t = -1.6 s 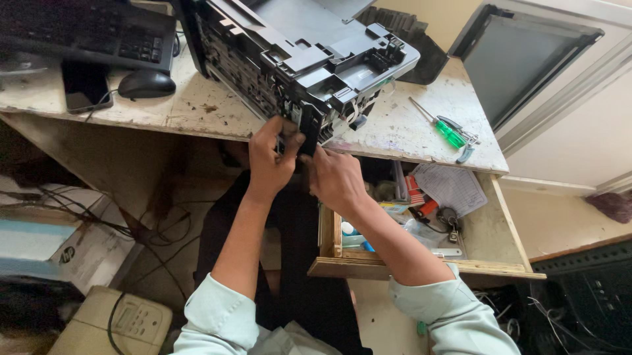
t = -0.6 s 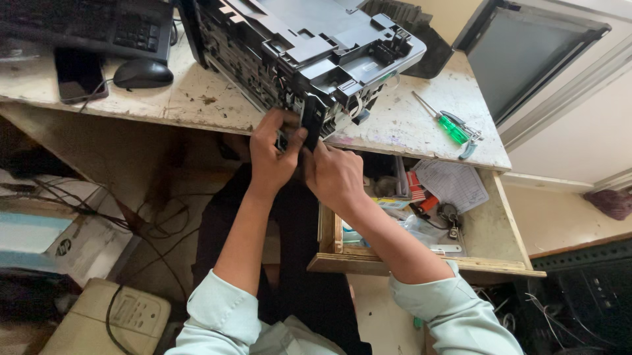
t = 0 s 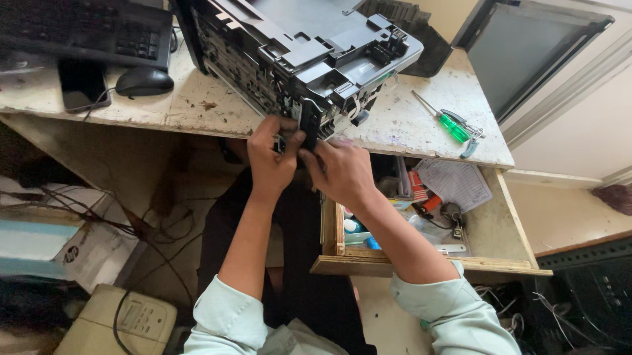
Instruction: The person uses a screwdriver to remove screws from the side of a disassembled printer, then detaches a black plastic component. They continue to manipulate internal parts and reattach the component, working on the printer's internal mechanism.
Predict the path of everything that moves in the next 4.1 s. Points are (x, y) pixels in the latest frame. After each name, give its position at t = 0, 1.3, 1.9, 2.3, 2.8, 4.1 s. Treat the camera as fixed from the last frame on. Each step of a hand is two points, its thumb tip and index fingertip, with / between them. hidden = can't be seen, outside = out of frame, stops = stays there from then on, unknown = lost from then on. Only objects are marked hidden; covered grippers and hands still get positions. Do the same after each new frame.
black plastic printer component: (309, 124) (318, 120) (361, 134) (366, 132) (359, 133) (378, 148)
left hand: (302, 130)/(295, 127) (333, 131)/(309, 118) (335, 150)/(326, 121) (330, 145)/(325, 122) (317, 142)/(312, 123) (292, 159)/(275, 125)
right hand: (306, 153)/(319, 157) (326, 146)/(330, 147) (359, 151)/(361, 154) (359, 146)/(362, 151) (356, 151)/(368, 152) (366, 156)/(374, 142)

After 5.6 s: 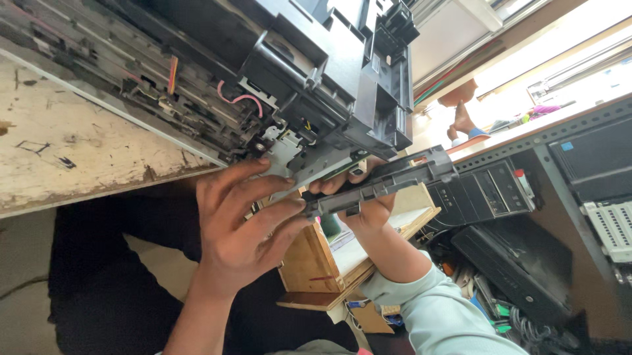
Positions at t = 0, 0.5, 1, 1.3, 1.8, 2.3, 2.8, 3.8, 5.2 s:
black plastic printer component: (380, 183) (375, 183) (366, 179) (362, 180) (348, 176) (326, 184) (371, 185) (315, 213) (262, 261)
green-handled screwdriver: (392, 108) (392, 108) (392, 108) (392, 108) (392, 108) (392, 108) (392, 108) (392, 108) (372, 100)
left hand: (311, 222)/(296, 208) (313, 219)/(298, 202) (310, 213)/(297, 198) (319, 214)/(290, 196) (302, 191)/(276, 171) (272, 192)/(270, 181) (264, 189)/(268, 185) (249, 184)/(249, 194) (288, 229)/(274, 253)
right hand: (364, 201)/(354, 180) (359, 187)/(349, 181) (353, 186)/(349, 165) (356, 192)/(350, 178) (350, 196)/(346, 184) (343, 190)/(317, 189) (380, 187)/(365, 203) (331, 217)/(337, 215) (361, 105)/(371, 95)

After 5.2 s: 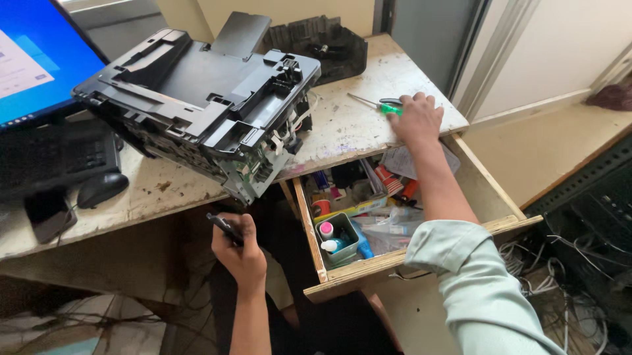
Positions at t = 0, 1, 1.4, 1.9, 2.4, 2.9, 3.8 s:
black plastic printer component: (226, 228) (224, 182) (220, 182) (215, 184) (217, 182) (213, 175) (216, 164)
green-handled screwdriver: (383, 107) (343, 131) (340, 131) (338, 133) (335, 136) stops
left hand: (243, 211)/(244, 228) (233, 157)/(220, 137) (237, 156)/(220, 144) (232, 161)/(215, 147) (234, 160)/(217, 147) (229, 157)/(219, 141) (247, 149)/(228, 153)
right hand: (387, 114)/(401, 101) (336, 136)/(346, 129) (334, 136)/(344, 132) (331, 137)/(340, 133) (328, 138)/(337, 139) (328, 141)/(338, 139) (327, 151)/(333, 139)

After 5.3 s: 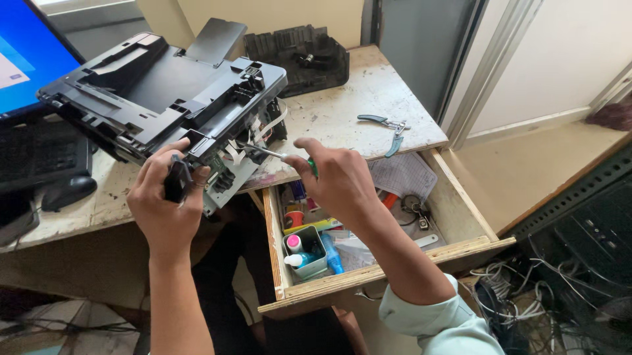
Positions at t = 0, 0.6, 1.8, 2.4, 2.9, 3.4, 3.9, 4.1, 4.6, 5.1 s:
black plastic printer component: (178, 178) (177, 180) (176, 178) (176, 174) (180, 174) (179, 175) (177, 174) (178, 172) (174, 188) (177, 206)
green-handled screwdriver: (291, 159) (292, 159) (284, 157) (280, 161) (277, 160) (285, 162) (291, 154) (300, 146) (351, 133) (337, 146)
left hand: (209, 164)/(186, 159) (205, 162)/(186, 164) (201, 161)/(181, 156) (196, 160)/(180, 156) (200, 159)/(184, 159) (203, 158)/(186, 160) (203, 157)/(184, 158) (202, 154)/(183, 159) (197, 168)/(175, 159) (189, 194)/(172, 188)
right hand: (290, 162)/(301, 145) (288, 159)/(300, 137) (283, 163)/(302, 138) (278, 173)/(296, 140) (271, 164)/(281, 147) (284, 166)/(300, 136) (292, 165)/(295, 146) (302, 156)/(306, 138) (351, 139)/(359, 126) (306, 130)/(314, 124)

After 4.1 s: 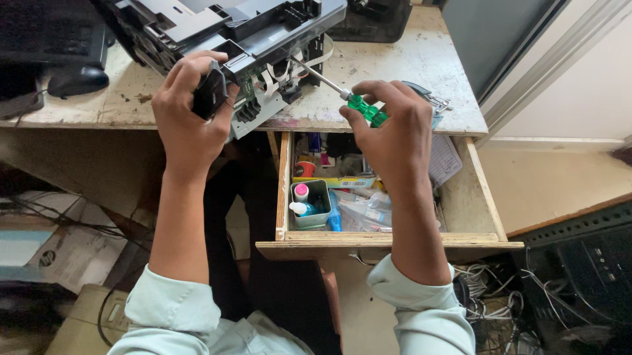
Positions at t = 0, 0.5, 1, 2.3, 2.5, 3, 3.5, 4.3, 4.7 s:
black plastic printer component: (210, 92) (204, 108) (201, 130) (257, 155) (260, 155) (210, 146) (229, 133) (207, 129) (210, 116)
green-handled screwdriver: (350, 97) (393, 99) (382, 108) stops
left hand: (239, 79)/(219, 78) (232, 92)/(213, 75) (217, 119)/(199, 109) (266, 162)/(252, 137) (278, 168)/(255, 142) (231, 148)/(201, 142) (232, 160)/(191, 133) (236, 178)/(222, 173) (212, 166)/(202, 158)
right hand: (345, 109)/(357, 89) (391, 106)/(403, 94) (348, 84)/(359, 79) (291, 77)/(292, 67) (287, 86)/(296, 81) (202, 160)/(218, 113) (234, 132)/(236, 128) (210, 134)/(204, 121) (218, 123)/(220, 122)

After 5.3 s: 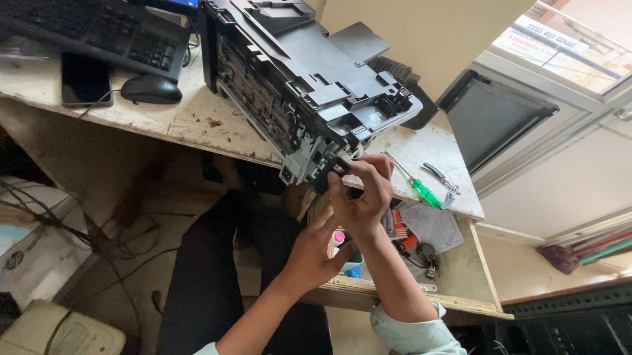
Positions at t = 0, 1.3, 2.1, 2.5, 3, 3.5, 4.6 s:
black plastic printer component: (332, 172) (323, 166) (324, 167) (322, 169) (322, 166) stops
left hand: (356, 244)/(352, 203) (264, 226)/(263, 227) (311, 184)/(308, 162) (312, 174)/(309, 159) stops
right hand: (331, 173)/(343, 165) (329, 159)/(338, 162) (328, 161)/(337, 166) (326, 160)/(336, 167) (324, 166)/(333, 172) (327, 168)/(333, 171) (325, 172)/(331, 176)

